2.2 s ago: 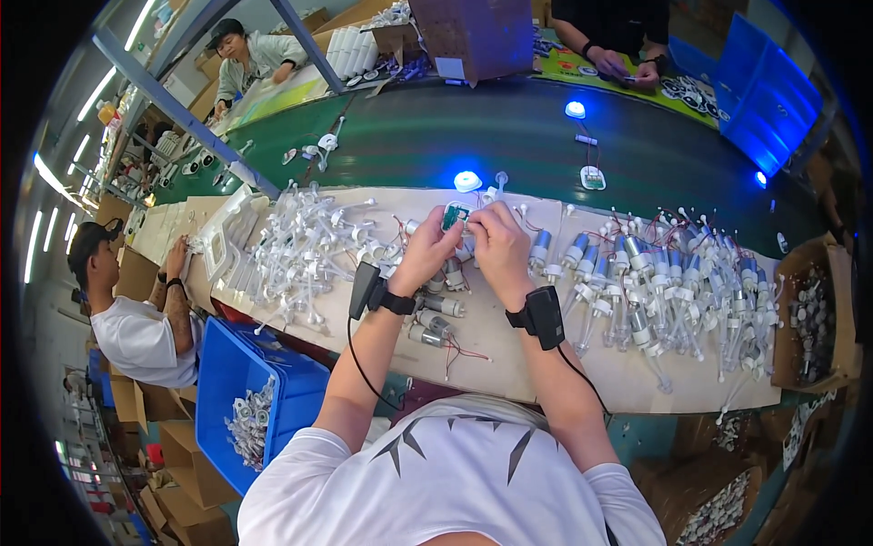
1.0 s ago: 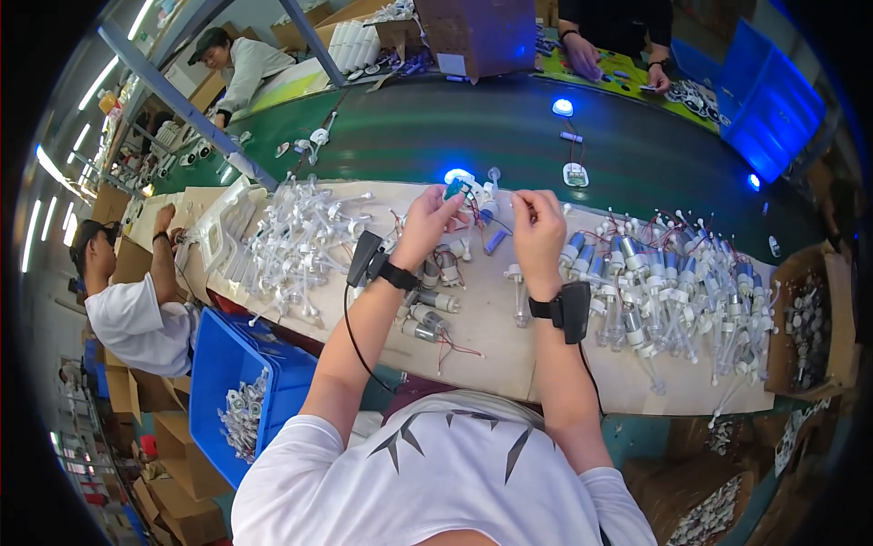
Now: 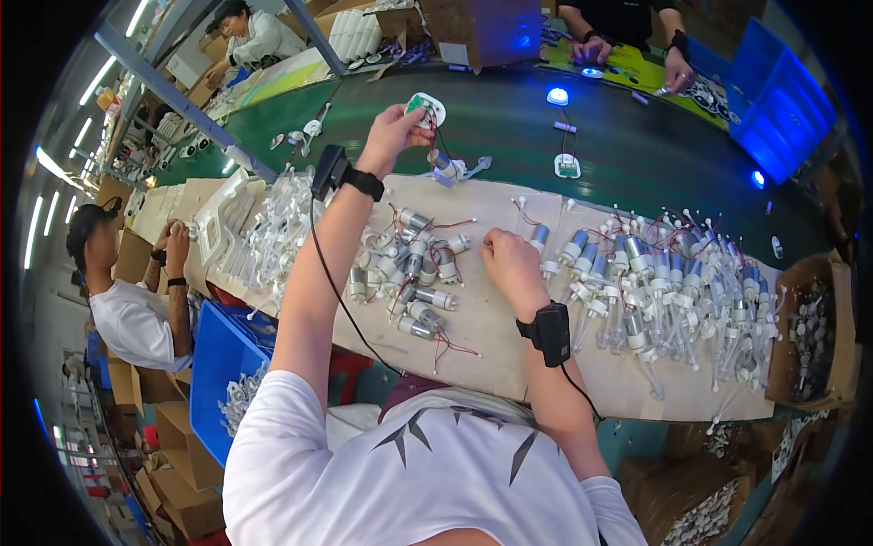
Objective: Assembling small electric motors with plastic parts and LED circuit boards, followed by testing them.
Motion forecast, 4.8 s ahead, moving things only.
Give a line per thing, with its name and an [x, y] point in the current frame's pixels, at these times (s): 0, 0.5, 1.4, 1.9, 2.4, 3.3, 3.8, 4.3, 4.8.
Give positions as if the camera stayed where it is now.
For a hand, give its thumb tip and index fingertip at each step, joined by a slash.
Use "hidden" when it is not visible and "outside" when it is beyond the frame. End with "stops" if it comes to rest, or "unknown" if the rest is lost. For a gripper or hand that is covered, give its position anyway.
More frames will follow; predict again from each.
green circuit board with battery and LED cap: [426, 111] [385, 78] [367, 105] stops
small pump motor with clear tubes: [442, 164] [414, 117] [378, 122] stops
small pump motor with red wires: [446, 263] [442, 264] [473, 241] [482, 236] [490, 239] [471, 239] [486, 222] [501, 231] [483, 232]
clear tube with white plastic fitting: hidden hidden hidden hidden [302, 186] [436, 187] [480, 183] [472, 184] [456, 234]
left hand: [420, 108]/[423, 112] [391, 81]/[378, 77] [330, 257]/[328, 248] [318, 231]/[318, 223] [319, 193]/[315, 180] [447, 187]/[435, 170] [461, 205]/[471, 169] [461, 225]/[482, 213] [444, 235]/[450, 220]
right hand: [483, 249]/[491, 247] [453, 265]/[464, 259] [485, 221]/[482, 223] [487, 220]/[486, 220] [501, 211]/[497, 201] [453, 240]/[461, 212] [469, 226]/[475, 205] [481, 223]/[517, 183] [464, 241]/[480, 216]

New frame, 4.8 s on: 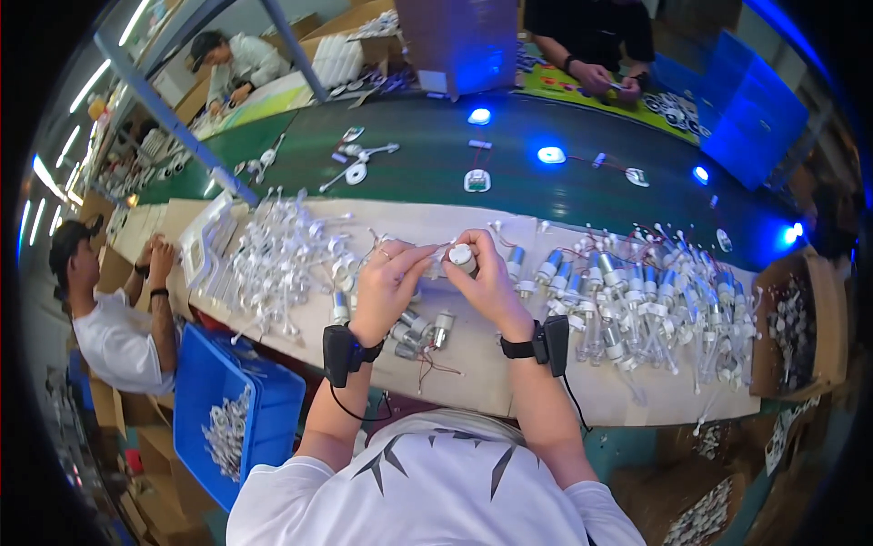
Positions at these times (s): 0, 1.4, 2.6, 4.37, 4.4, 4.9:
green circuit board with battery and LED cap: [476, 180] [476, 180] [476, 180] [437, 243] stops
small pump motor with red wires: [462, 257] [434, 280] [481, 247] [454, 262] stops
clear tube with white plastic fitting: [436, 259] [417, 299] [499, 291] [492, 232] stops
left hand: [425, 261]/[430, 247] [413, 282]/[416, 274] [444, 210]/[432, 211] [448, 253]/[444, 246] stops
right hand: [444, 267]/[459, 242] [428, 295]/[429, 267] [509, 228]/[504, 222] [459, 257]/[466, 257] [458, 257]/[465, 258] [454, 257]/[453, 254]

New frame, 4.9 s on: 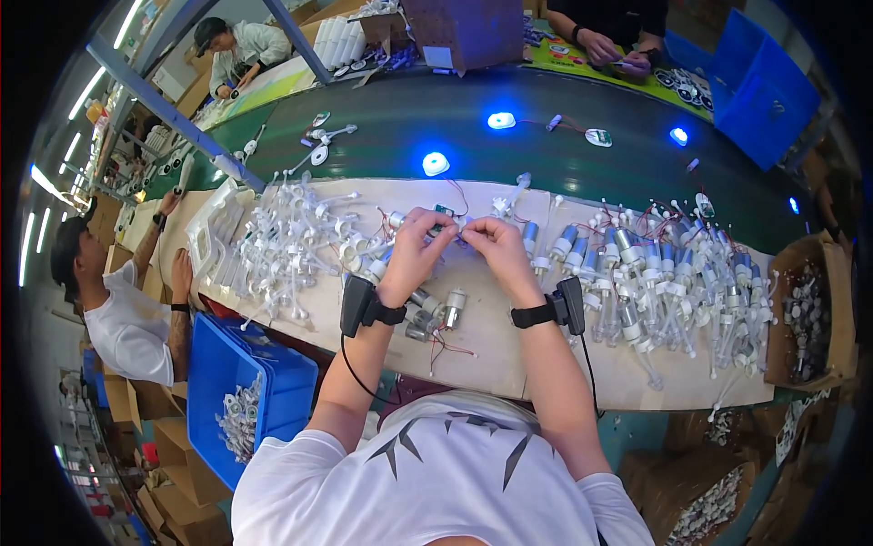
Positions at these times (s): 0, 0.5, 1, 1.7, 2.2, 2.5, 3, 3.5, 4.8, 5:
green circuit board with battery and LED cap: [442, 218] [444, 224] [445, 225] [448, 230] [456, 222] [457, 219] [462, 222] [463, 219] [395, 93] [379, 85]
small pump motor with red wires: [464, 242] hidden hidden hidden hidden hidden hidden hidden [429, 148] [417, 137]
clear tube with white plastic fitting: [502, 206] [502, 206] [502, 206] [502, 206] [502, 206] [502, 206] [502, 206] [502, 206] [470, 194] [457, 181]
left hand: [452, 230]/[450, 223] [449, 236]/[446, 205] [450, 237]/[447, 213] [453, 239]/[448, 220] [466, 227]/[457, 214] [467, 225]/[463, 216] [474, 229]/[468, 217] [475, 225]/[469, 209] [405, 89]/[406, 90] [389, 78]/[390, 81]
right hand: [465, 232]/[464, 229] [464, 233]/[466, 232] [466, 234]/[468, 233] [470, 233]/[471, 231] [477, 227]/[478, 225] [481, 226]/[482, 226] [484, 228]/[485, 227] [486, 223]/[487, 225] [529, 198]/[530, 193] [502, 212]/[504, 211]

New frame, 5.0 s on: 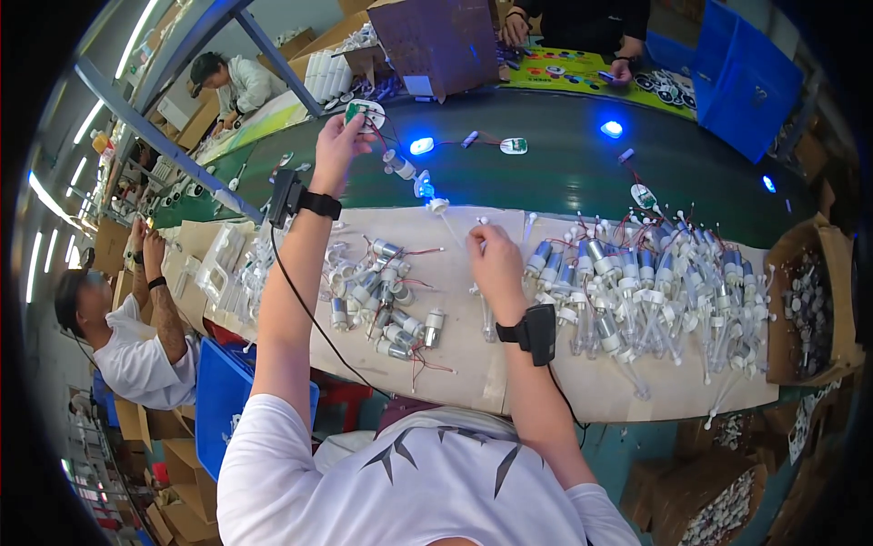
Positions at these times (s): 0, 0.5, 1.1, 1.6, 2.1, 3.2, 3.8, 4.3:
green circuit board with battery and LED cap: [364, 116] [278, 107] [268, 166] stops
small pump motor with red wires: [400, 165] [322, 139] [297, 180] stops
clear tube with white plastic fitting: [438, 206] [362, 166] [319, 177] stops
green circuit board with battery and LED cap: [513, 146] [513, 146] [517, 128] [557, 31] hidden hidden hidden hidden
small pump motor with red wires: hidden hidden hidden hidden hidden [424, 280] [415, 279] [470, 231]
left hand: [361, 114]/[364, 116] [294, 99]/[283, 101] [467, 155]/[465, 149] [515, 42]/[510, 27] [506, 98]/[511, 89] [418, 336]/[392, 309] [414, 336]/[392, 311] [316, 310]/[308, 308]
right hand: [475, 234]/[478, 233] [458, 258]/[464, 255] [420, 277]/[424, 277] [424, 273]/[427, 273] [427, 278]/[429, 280] [412, 285]/[418, 262] [408, 290]/[413, 267] [462, 229]/[454, 229]

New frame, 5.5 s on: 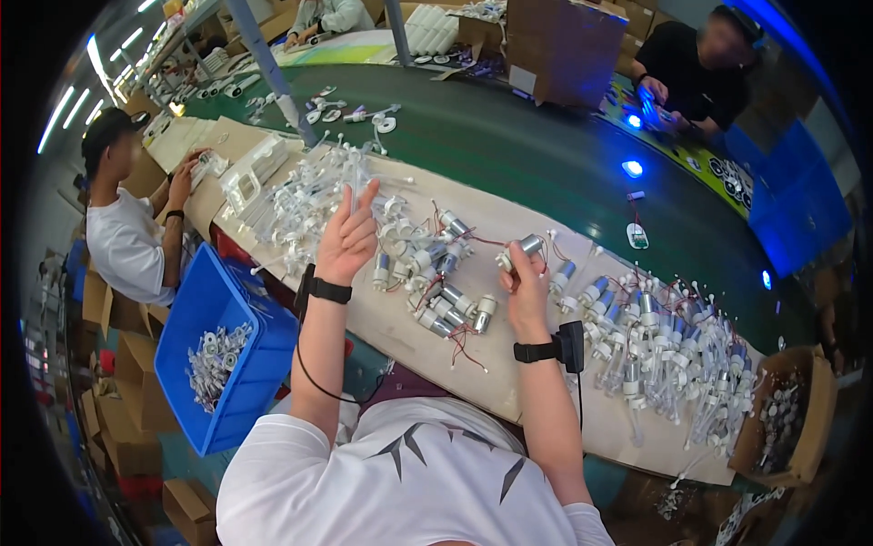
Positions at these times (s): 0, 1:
clear tube with white plastic fitting: [357, 184] [419, 265]
left hand: [347, 189]/[378, 185] [441, 260]/[456, 262]

